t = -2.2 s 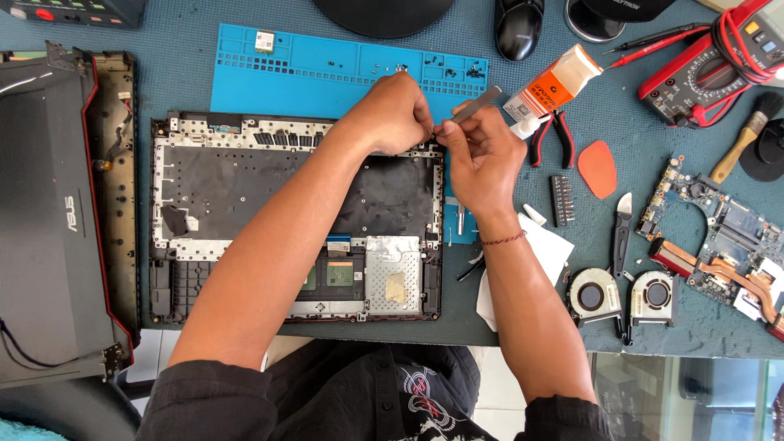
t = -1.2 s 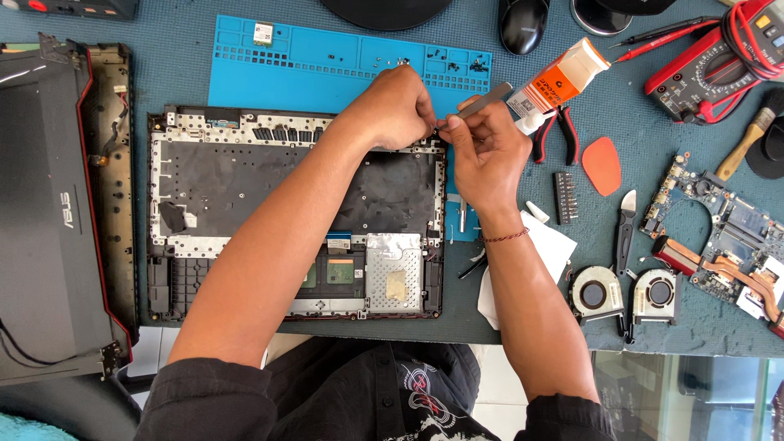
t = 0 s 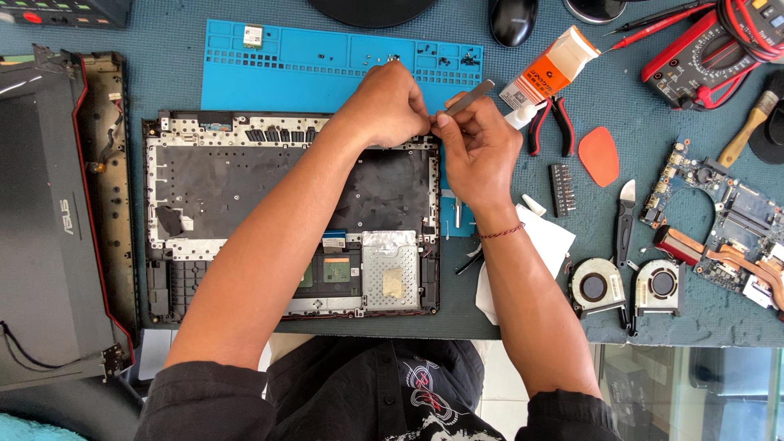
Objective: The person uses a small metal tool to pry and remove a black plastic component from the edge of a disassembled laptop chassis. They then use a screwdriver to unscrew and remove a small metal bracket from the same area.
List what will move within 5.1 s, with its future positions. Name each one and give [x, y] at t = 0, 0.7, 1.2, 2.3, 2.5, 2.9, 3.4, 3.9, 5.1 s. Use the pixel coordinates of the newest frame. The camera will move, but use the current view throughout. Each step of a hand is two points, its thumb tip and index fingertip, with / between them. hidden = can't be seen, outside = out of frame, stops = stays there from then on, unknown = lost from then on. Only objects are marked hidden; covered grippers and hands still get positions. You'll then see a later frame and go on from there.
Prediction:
left hand: [424, 129]/[426, 130] [407, 125]/[427, 129] [414, 126]/[424, 131] [418, 129]/[426, 131] [418, 129]/[427, 131] [415, 127]/[428, 131] [421, 126]/[407, 131] [425, 170]/[420, 143] [423, 176]/[421, 144]
right hand: [444, 114]/[448, 110] [446, 114]/[452, 110] [439, 111]/[441, 108] [438, 112]/[441, 110] [439, 111]/[442, 109] [443, 110]/[450, 105] [453, 109]/[462, 102] [454, 109]/[460, 98] [449, 112]/[454, 112]

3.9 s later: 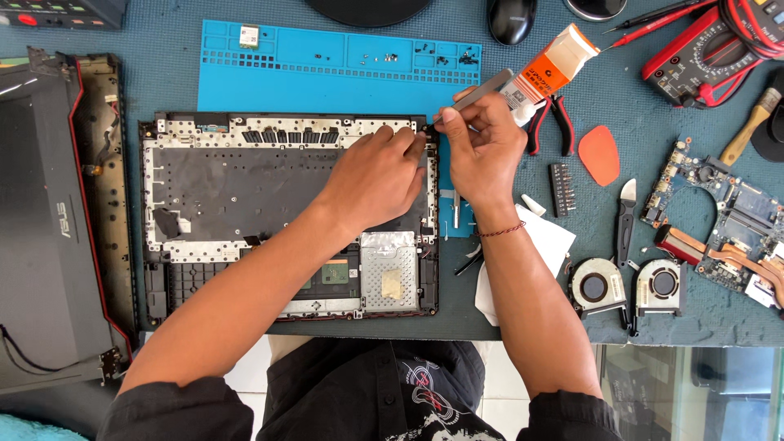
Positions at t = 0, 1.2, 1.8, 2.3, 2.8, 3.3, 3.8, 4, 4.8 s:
metal tweezers: [472, 98] [460, 103] [451, 108] [457, 103] [459, 103] [452, 107] [452, 106] [447, 107] [440, 98]
right hand: [451, 109]/[456, 98] [446, 112]/[451, 112] [440, 114]/[442, 108] [445, 114]/[449, 105] [446, 112]/[450, 109] [441, 114]/[443, 108] [439, 115]/[441, 109] [435, 116]/[438, 109] [432, 110]/[430, 97]

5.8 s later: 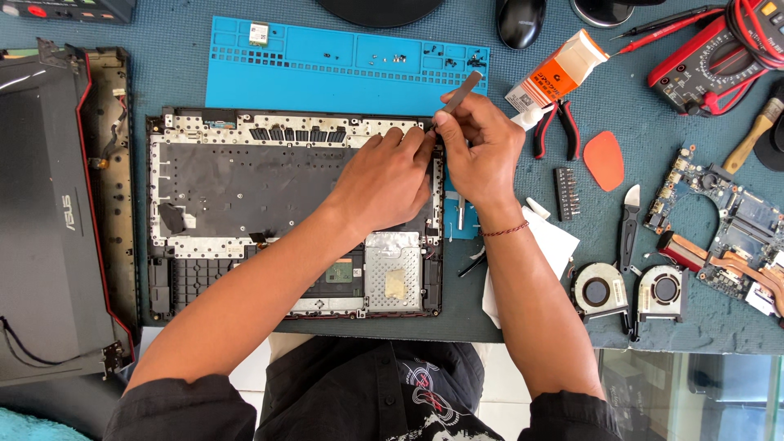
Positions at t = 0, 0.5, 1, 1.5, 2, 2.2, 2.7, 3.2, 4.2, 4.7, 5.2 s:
metal tweezers: [454, 102] [457, 100] [463, 99] [464, 98] [464, 96] [464, 99] [459, 97] [466, 101] [464, 97] [460, 100] [492, 93]
right hand: [446, 111]/[446, 98] [448, 109]/[448, 97] [451, 109]/[453, 98] [452, 108]/[454, 97] [452, 107]/[452, 96] [451, 108]/[452, 98] [449, 107]/[450, 97] [453, 109]/[454, 101] [452, 108]/[453, 101] [450, 110]/[451, 105] [471, 117]/[478, 104]

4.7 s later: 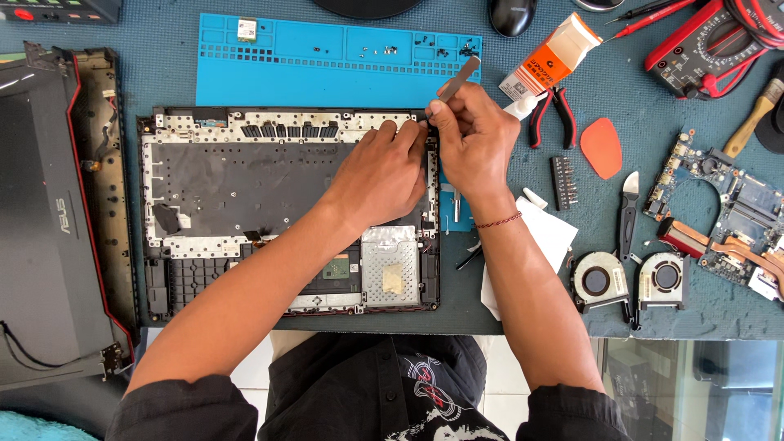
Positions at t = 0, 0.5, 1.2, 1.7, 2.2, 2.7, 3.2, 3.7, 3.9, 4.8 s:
metal tweezers: [451, 89] [483, 82] [482, 175] hidden hidden hidden hidden hidden hidden hidden
left hand: [418, 174]/[418, 136] [418, 173]/[419, 132] [407, 253]/[409, 205] [426, 319]/[442, 293] [453, 331]/[424, 343] [445, 330]/[421, 340] [433, 195]/[417, 182] [439, 132]/[434, 94] [439, 132]/[437, 95] [452, 117]/[443, 97]
right hand: [440, 100]/[442, 95] [461, 107]/[468, 93] [487, 189]/[496, 173] [438, 130]/[439, 114] [441, 126]/[436, 119] [448, 128]/[438, 112] [445, 115]/[449, 97] [458, 129]/[471, 107] [458, 133]/[472, 111] [464, 133]/[473, 112]

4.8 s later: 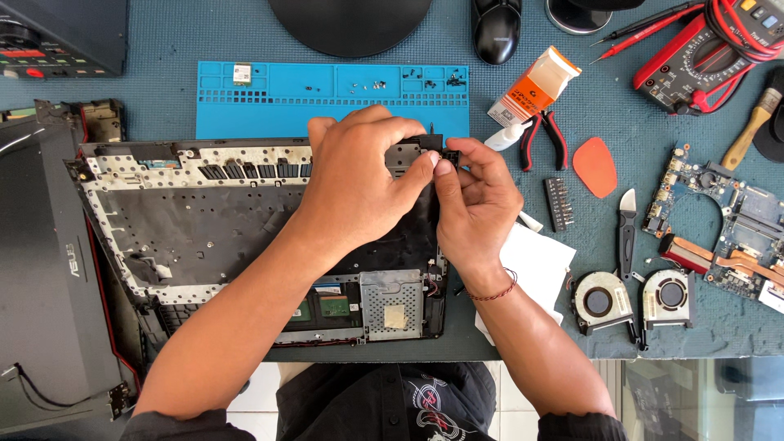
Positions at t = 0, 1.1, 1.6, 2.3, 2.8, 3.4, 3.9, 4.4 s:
laptop palmrest chassis: [279, 245] [280, 250] [278, 260] [284, 259] [277, 262] stops
left hand: [436, 156]/[427, 136] [431, 148]/[427, 149] [439, 155]/[432, 148] [445, 156]/[435, 142] [440, 158]/[439, 136] [449, 160]/[438, 137] [454, 164]/[447, 138] [451, 164]/[440, 139]

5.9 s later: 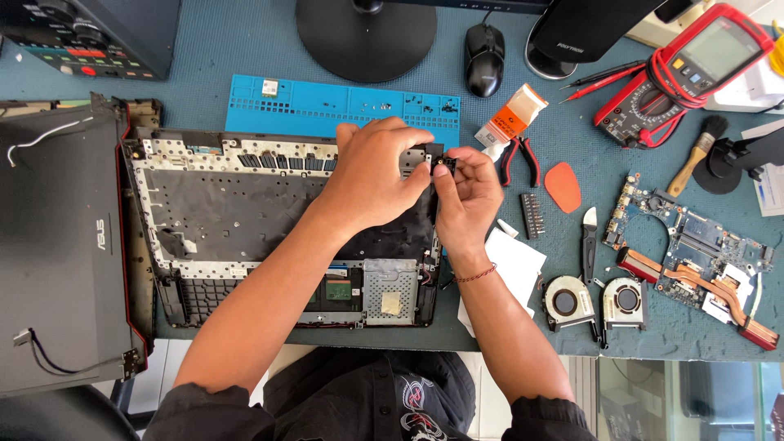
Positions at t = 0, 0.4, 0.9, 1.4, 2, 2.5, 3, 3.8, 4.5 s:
left hand: [429, 167]/[434, 142] [434, 163]/[433, 142] [438, 160]/[436, 143] [439, 161]/[437, 145] [440, 162]/[436, 145] [443, 162]/[436, 145] [442, 159]/[433, 145] [439, 159]/[431, 142] [433, 163]/[431, 143]

